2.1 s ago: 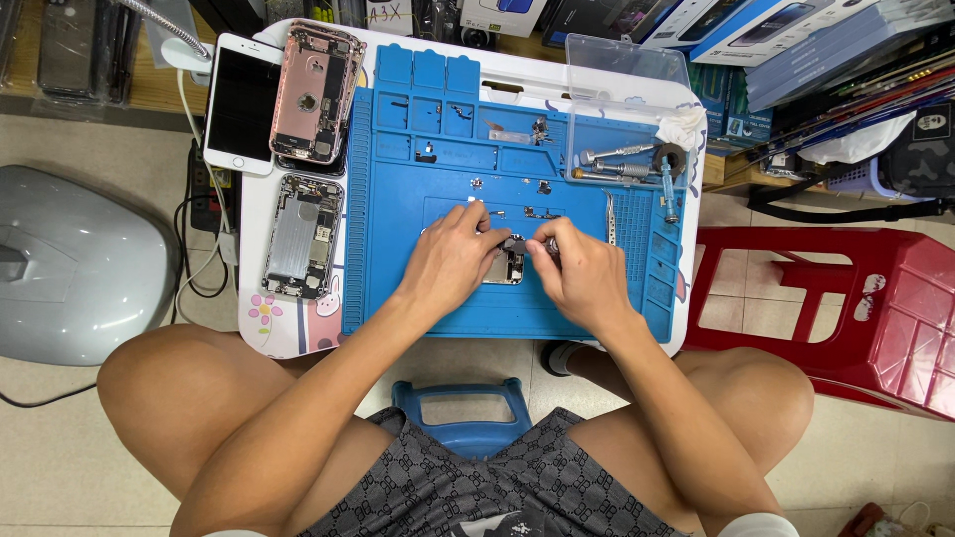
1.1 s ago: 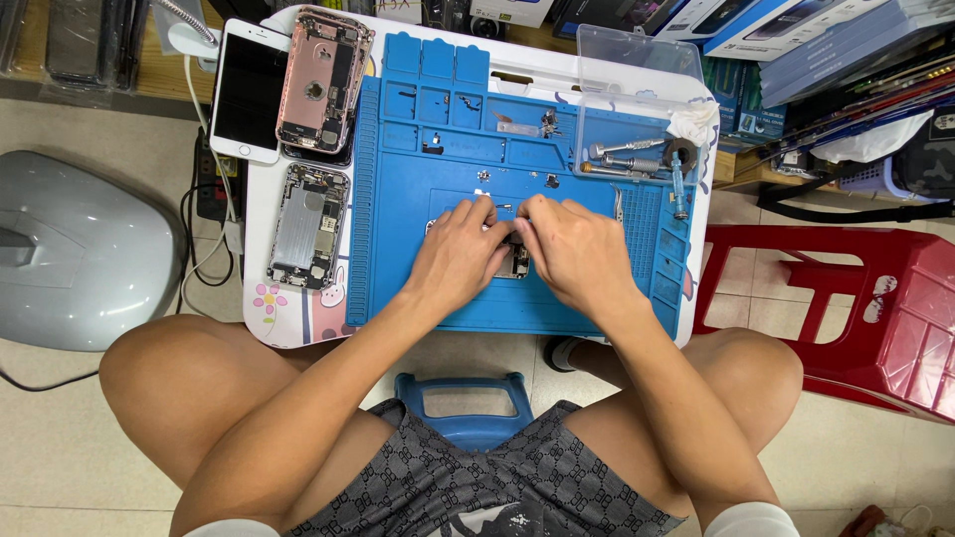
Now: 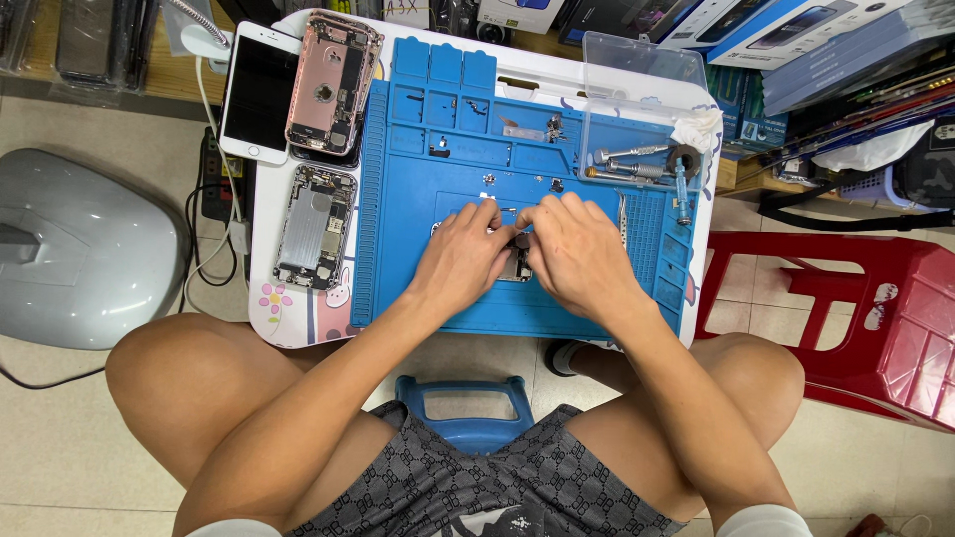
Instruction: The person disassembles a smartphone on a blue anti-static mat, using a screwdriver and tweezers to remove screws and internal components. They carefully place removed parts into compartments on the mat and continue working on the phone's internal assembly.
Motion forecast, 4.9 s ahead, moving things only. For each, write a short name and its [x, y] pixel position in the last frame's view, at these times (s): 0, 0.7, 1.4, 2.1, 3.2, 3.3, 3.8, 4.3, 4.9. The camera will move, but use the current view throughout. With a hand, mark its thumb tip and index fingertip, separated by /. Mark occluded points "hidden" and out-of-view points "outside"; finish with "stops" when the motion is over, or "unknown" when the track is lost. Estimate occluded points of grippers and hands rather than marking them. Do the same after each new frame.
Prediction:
silver precision screwdriver: hidden [518, 230] hidden hidden [587, 218] [623, 205] [727, 193] [704, 177] [703, 187]
left hand: [504, 255]/[508, 238] [503, 255]/[504, 242] [503, 255]/[510, 235] [503, 255]/[506, 238] [502, 256]/[511, 238] [501, 256]/[508, 241] [503, 257]/[500, 258] [499, 263]/[500, 263] [498, 278]/[504, 259]
right hand: [530, 234]/[528, 223] [523, 236]/[518, 217] [528, 235]/[524, 221] [526, 231]/[523, 219] [600, 209]/[596, 211] [631, 198]/[626, 200] [728, 198]/[736, 202] [713, 193]/[727, 193] [613, 221]/[616, 208]

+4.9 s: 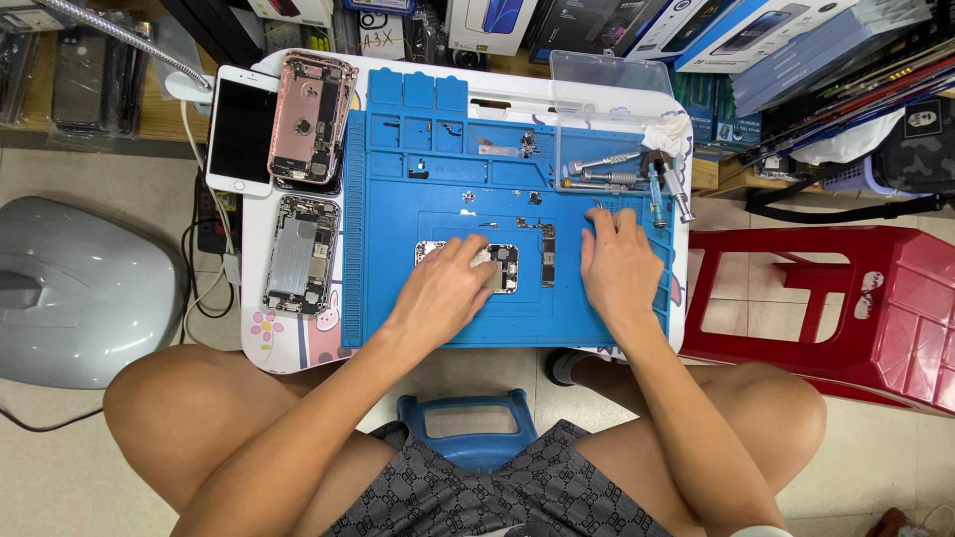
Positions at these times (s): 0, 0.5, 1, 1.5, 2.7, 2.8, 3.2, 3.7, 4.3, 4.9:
metal tweezers: hidden hidden [551, 290] [570, 277] [528, 273] stops
right hand: [591, 230]/[593, 217] [586, 248]/[580, 245] [561, 271]/[544, 273] [540, 263]/[527, 256] [514, 264]/[510, 263] stops

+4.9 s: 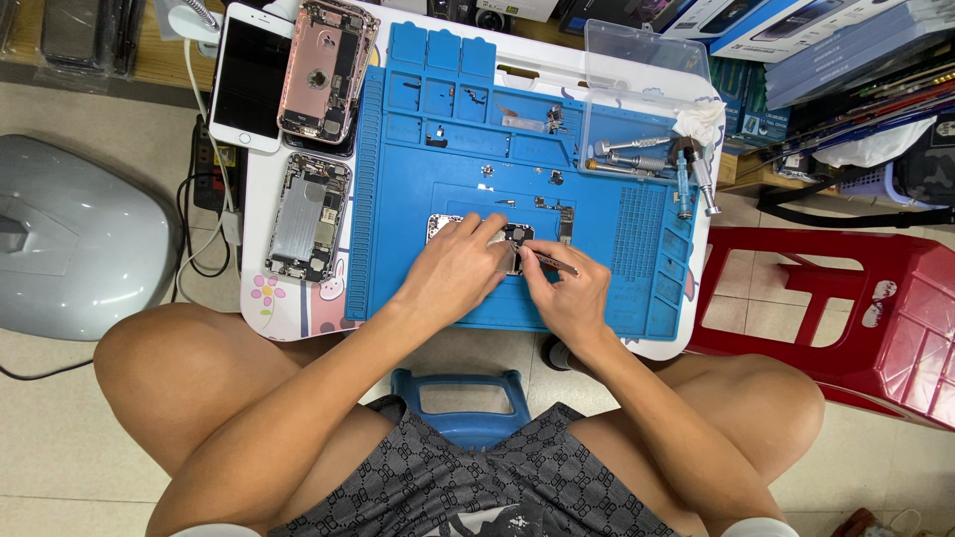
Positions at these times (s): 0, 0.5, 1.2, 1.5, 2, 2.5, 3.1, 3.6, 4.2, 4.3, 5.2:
metal tweezers: [546, 260] [545, 261] [542, 263] [542, 263] [542, 263] [544, 263] [530, 274] [539, 266] [533, 277] stops

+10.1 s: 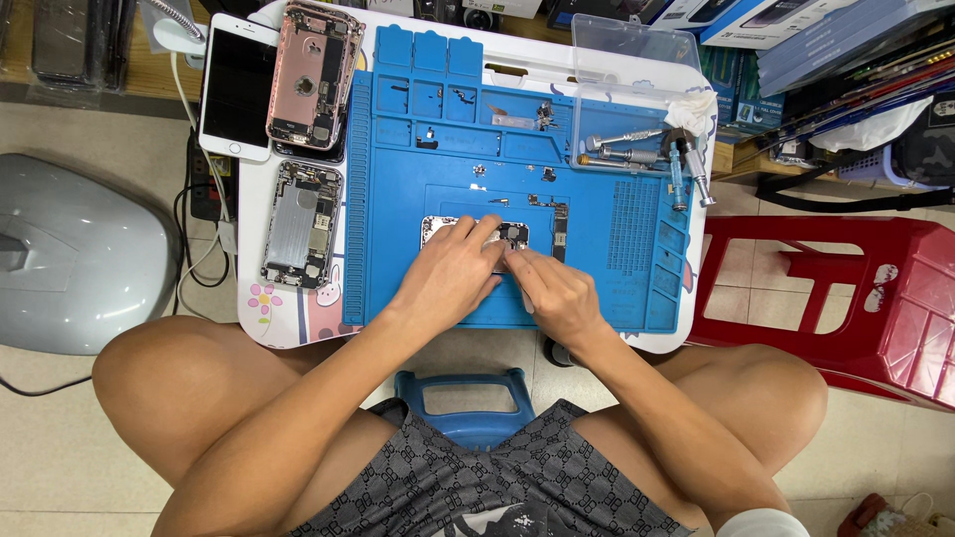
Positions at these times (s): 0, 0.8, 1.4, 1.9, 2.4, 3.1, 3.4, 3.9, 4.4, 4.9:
metal tweezers: [522, 288] [538, 262] [537, 264] [538, 264] [538, 264] [534, 268] [535, 266] [536, 264] stops

